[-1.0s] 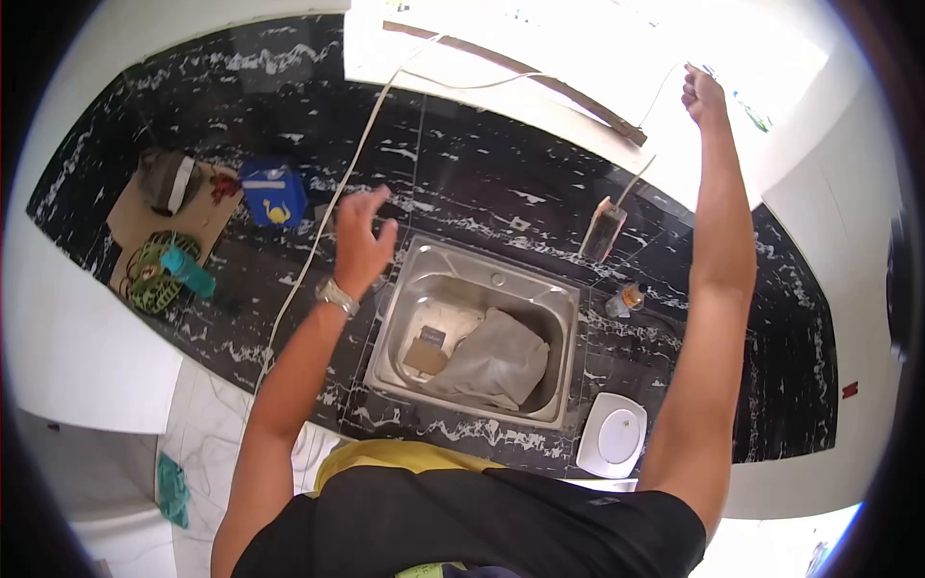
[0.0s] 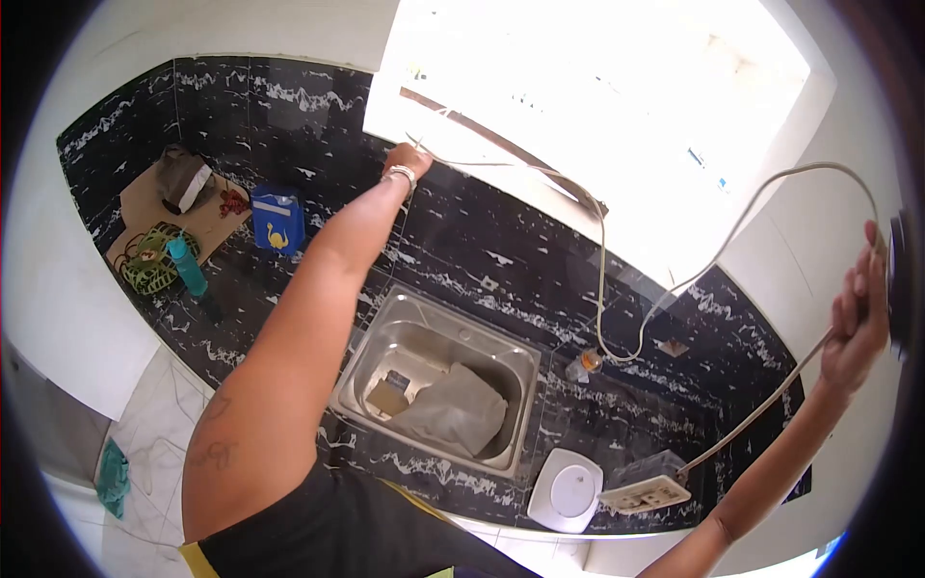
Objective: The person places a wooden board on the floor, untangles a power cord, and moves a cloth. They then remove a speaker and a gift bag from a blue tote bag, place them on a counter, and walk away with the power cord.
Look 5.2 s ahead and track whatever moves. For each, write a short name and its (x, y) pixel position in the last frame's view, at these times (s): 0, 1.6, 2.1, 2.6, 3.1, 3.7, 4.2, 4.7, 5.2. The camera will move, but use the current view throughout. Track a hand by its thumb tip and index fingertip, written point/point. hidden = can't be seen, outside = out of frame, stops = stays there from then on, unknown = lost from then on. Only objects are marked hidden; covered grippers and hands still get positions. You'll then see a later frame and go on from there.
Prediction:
white extension cord with socket box: (646, 483) hidden (141, 451) (140, 410) (171, 402) (193, 403) (197, 433) stops

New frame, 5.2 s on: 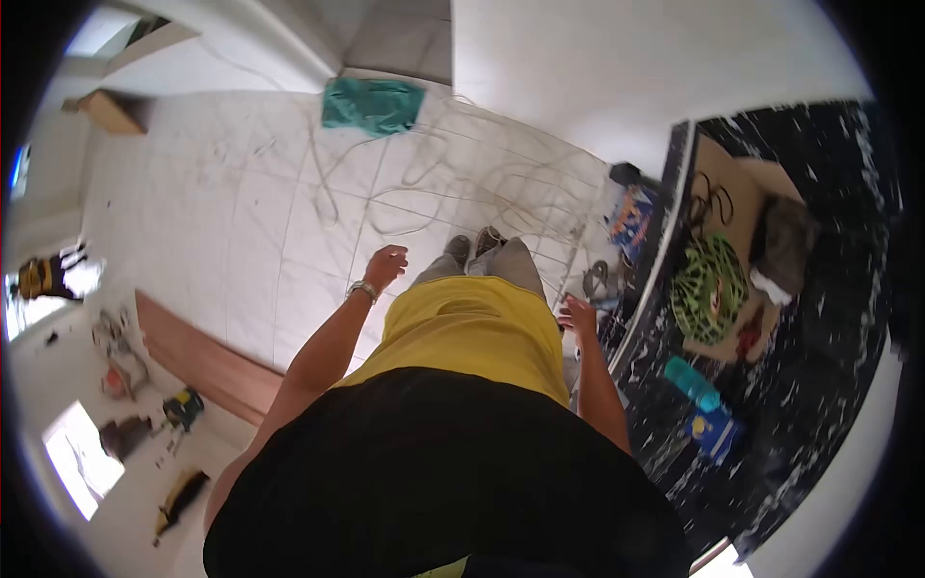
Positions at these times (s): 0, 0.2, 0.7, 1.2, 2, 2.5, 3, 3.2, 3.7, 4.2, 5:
white extension cord with socket box: (499, 188) (499, 188) (499, 188) (499, 188) (499, 188) (499, 188) (499, 188) (499, 188) (211, 105) (192, 92) (151, 28)
left hand: (403, 256)/(408, 252) (394, 274)/(398, 273) (387, 377)/(389, 371) (381, 339)/(391, 332) (234, 350)/(239, 347) (281, 352)/(283, 356) (221, 201)/(228, 199) (236, 245)/(242, 244) (228, 292)/(233, 290) (194, 249)/(202, 252) (49, 162)/(49, 160)
right hand: (568, 301)/(563, 303) (590, 296)/(587, 301) (554, 201)/(553, 204) (476, 228)/(472, 220) (396, 258)/(399, 261) (384, 186)/(389, 190) (376, 68)/(380, 70) (295, 57)/(299, 59) (219, 137)/(225, 137) (175, 118)/(179, 119) (148, 30)/(154, 24)

